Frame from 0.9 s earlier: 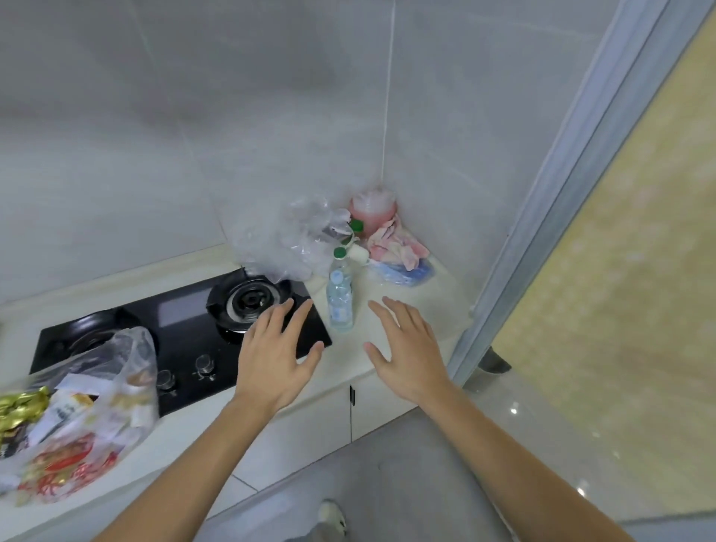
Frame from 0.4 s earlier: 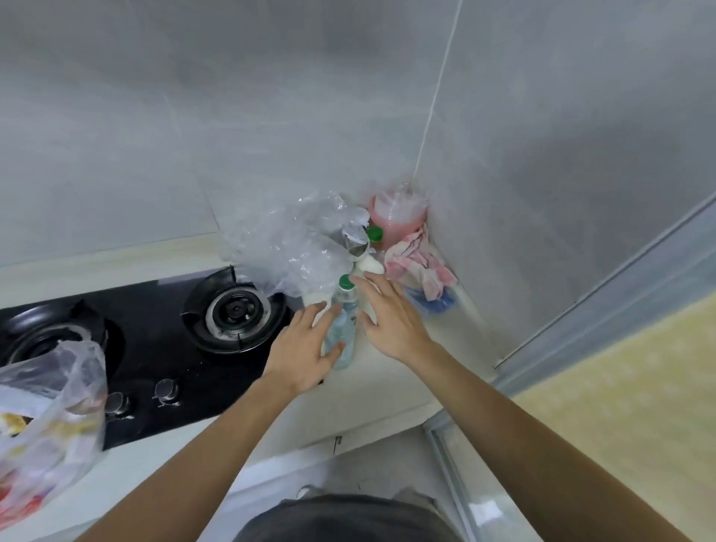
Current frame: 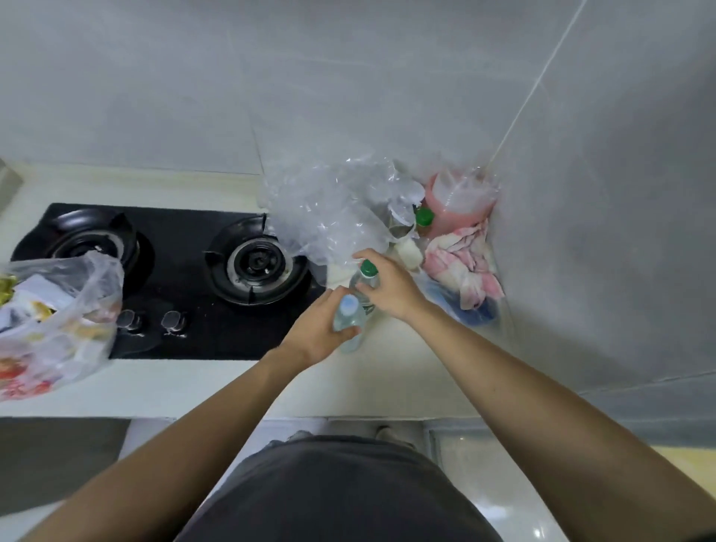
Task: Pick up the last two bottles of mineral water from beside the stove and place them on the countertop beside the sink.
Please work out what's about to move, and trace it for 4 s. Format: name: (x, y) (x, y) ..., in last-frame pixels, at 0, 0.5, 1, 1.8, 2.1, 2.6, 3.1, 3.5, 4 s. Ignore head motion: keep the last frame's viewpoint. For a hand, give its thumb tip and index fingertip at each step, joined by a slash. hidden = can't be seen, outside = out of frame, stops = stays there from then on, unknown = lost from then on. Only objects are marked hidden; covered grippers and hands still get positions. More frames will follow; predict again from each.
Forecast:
water bottle with light blue cap and label: (349, 323) (347, 322) (223, 360) hidden hidden hidden hidden hidden hidden
water bottle with green cap and label: (365, 287) (365, 286) (279, 306) hidden hidden hidden hidden hidden hidden
left hand: (357, 330)/(355, 304) (366, 336)/(349, 314) (240, 357)/(214, 346) unknown
right hand: (361, 289)/(354, 263) (359, 310)/(360, 282) (259, 305)/(260, 267) unknown

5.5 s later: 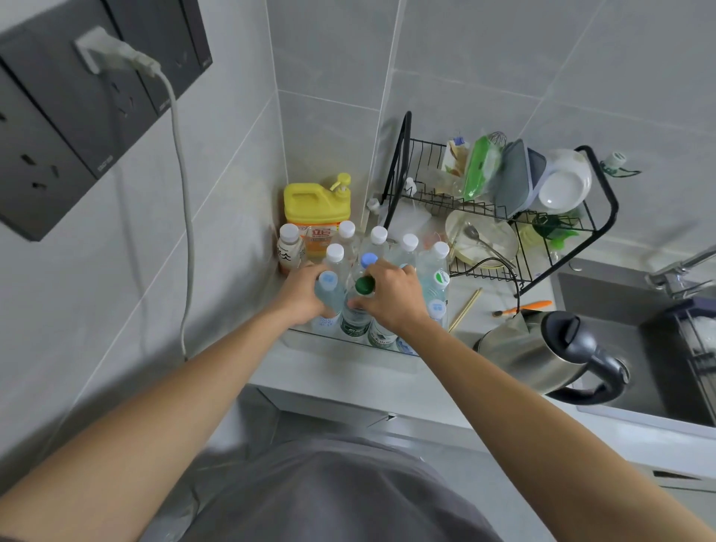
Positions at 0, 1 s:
left hand: (333, 318)/(336, 285) (328, 302)/(336, 282)

